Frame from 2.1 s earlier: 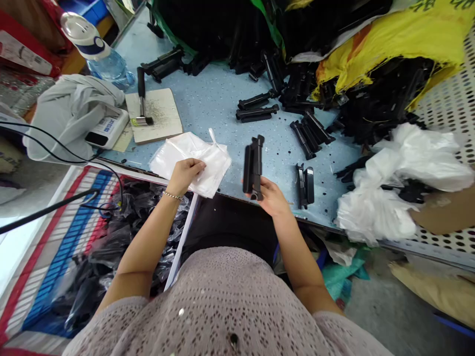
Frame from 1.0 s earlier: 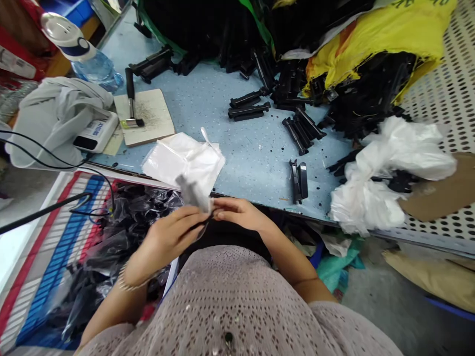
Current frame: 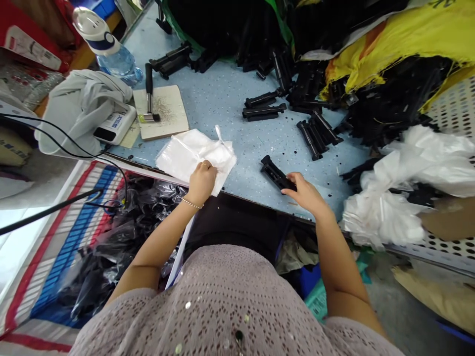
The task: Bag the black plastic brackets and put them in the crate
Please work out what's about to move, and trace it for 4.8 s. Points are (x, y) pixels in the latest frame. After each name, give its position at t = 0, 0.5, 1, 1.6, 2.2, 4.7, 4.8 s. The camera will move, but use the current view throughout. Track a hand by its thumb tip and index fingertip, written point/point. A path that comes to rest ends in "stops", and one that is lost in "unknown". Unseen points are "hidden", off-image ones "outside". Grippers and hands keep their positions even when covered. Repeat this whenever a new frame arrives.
black plastic bracket: (278, 175) (229, 179) (228, 161) (221, 162) (235, 179) hidden hidden
left hand: (218, 173)/(218, 175) (207, 168)/(204, 165) (214, 170)/(208, 158) (204, 167)/(199, 160) (197, 171)/(207, 165) (164, 211)/(161, 211) (176, 212)/(175, 211)
right hand: (282, 190)/(285, 177) (233, 195)/(231, 181) (228, 175)/(220, 170) (225, 179)/(219, 173) (237, 194)/(237, 184) (230, 193)/(231, 193) (229, 194)/(230, 194)

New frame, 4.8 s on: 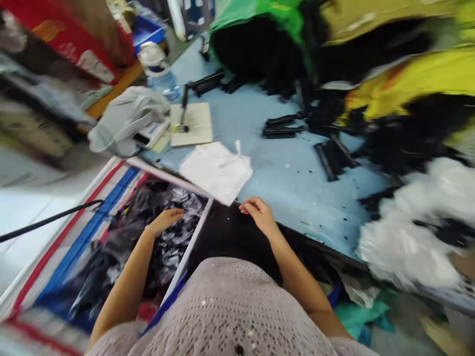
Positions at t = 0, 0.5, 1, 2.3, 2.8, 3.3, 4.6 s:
black plastic bracket: (282, 133) (296, 127) (319, 193) (356, 196) stops
black plastic bracket: (327, 161) (327, 161) (327, 161) (317, 163) (303, 196) hidden (349, 186)
black plastic bracket: (343, 152) (343, 152) (343, 152) (343, 152) (343, 152) (343, 152) (273, 180)
left hand: (190, 215)/(189, 215) (289, 135)/(290, 130) (308, 182)/(304, 193) (300, 185)/(289, 161) (303, 190)/(299, 184) unknown
right hand: (245, 204)/(244, 205) (263, 205)/(258, 207) (320, 187)/(314, 185) (319, 179)/(310, 178) (307, 185)/(302, 189) (306, 184)/(301, 188) (273, 207)/(274, 207)

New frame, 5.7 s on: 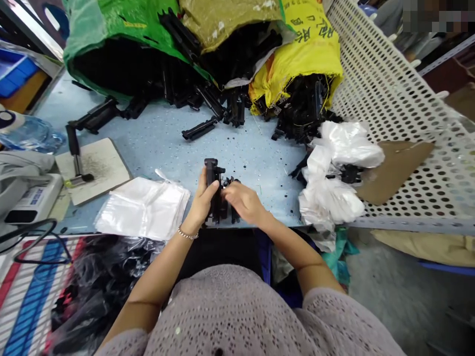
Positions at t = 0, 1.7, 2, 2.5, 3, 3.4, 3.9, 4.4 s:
black plastic bracket: (237, 210) (237, 210) (237, 210) (245, 196) (262, 195) stops
black plastic bracket: (200, 130) (201, 186) (208, 191) (204, 197) (200, 203) (203, 200) (170, 191) (172, 227)
black plastic bracket: (223, 207) (223, 207) (223, 207) (235, 202) (250, 196) stops
black plastic bracket: (214, 188) (214, 206) stops
clear plastic bag: hidden hidden hidden hidden hidden (170, 214) (163, 222) (153, 213)
left hand: (217, 181)/(208, 167) (208, 191)/(191, 170) (212, 199)/(201, 178) unknown
right hand: (224, 193)/(222, 193) (210, 171)/(211, 169) (213, 179)/(218, 183) (239, 202)/(236, 194) (217, 227)/(217, 207) (204, 228)/(206, 217) (173, 211)/(172, 212) (187, 229)/(173, 245)

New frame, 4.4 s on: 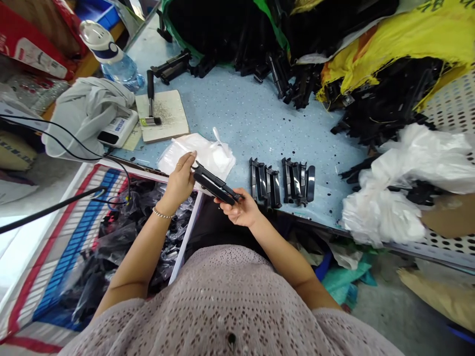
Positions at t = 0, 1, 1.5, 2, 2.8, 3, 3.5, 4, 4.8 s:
black plastic bracket: (258, 181) (258, 181) (258, 181) (258, 181) (239, 157) (234, 156) (235, 160) (234, 185) (229, 180)
clear plastic bag: hidden hidden hidden hidden (214, 179) (213, 178) (215, 178) (214, 170) (221, 171)
left hand: (190, 173)/(197, 152) (224, 212)/(236, 199) (141, 244)/(137, 247) (176, 233)/(173, 233) (218, 171)/(215, 171) (215, 169)/(213, 170) (213, 173)/(218, 168) (206, 171)/(213, 157) (213, 196)/(226, 180)
right hand: (230, 190)/(217, 199) (219, 210)/(219, 191) (225, 201)/(221, 198) (246, 194)/(242, 193) (235, 172)/(233, 174) (230, 169)/(231, 169) (233, 174)/(235, 175) (236, 193)/(233, 197) (229, 189)/(226, 193)

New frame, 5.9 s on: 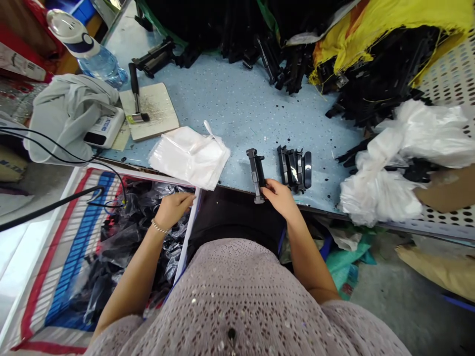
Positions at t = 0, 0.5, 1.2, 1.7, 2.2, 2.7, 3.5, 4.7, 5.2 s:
black plastic bracket: (304, 169) (304, 169) (304, 169) (304, 169) (304, 169) (304, 169) (304, 169) (304, 169) (269, 172)
black plastic bracket: (288, 168) (288, 168) (288, 168) (290, 162) (273, 168) (242, 159) (220, 181) hidden hidden
black plastic bracket: (257, 175) (238, 156) (221, 174) hidden hidden hidden hidden hidden hidden
left hand: (196, 196)/(196, 202) (209, 162)/(207, 165) (208, 183)/(222, 164) (187, 246)/(183, 251) unknown
right hand: (262, 188)/(259, 185) (238, 172)/(234, 173) (224, 182)/(221, 186) (279, 174)/(277, 168) (279, 178)/(278, 171) (244, 172)/(238, 170) (225, 188)/(221, 192) (314, 168)/(299, 157) (282, 181)/(282, 175)

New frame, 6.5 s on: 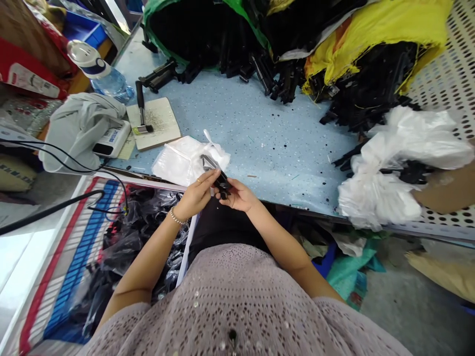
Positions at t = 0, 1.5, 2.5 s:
left hand: (209, 189)/(221, 171) (200, 223)/(199, 223) (224, 87)/(214, 78)
right hand: (224, 177)/(217, 184) (233, 185)/(229, 178) (276, 84)/(284, 69)

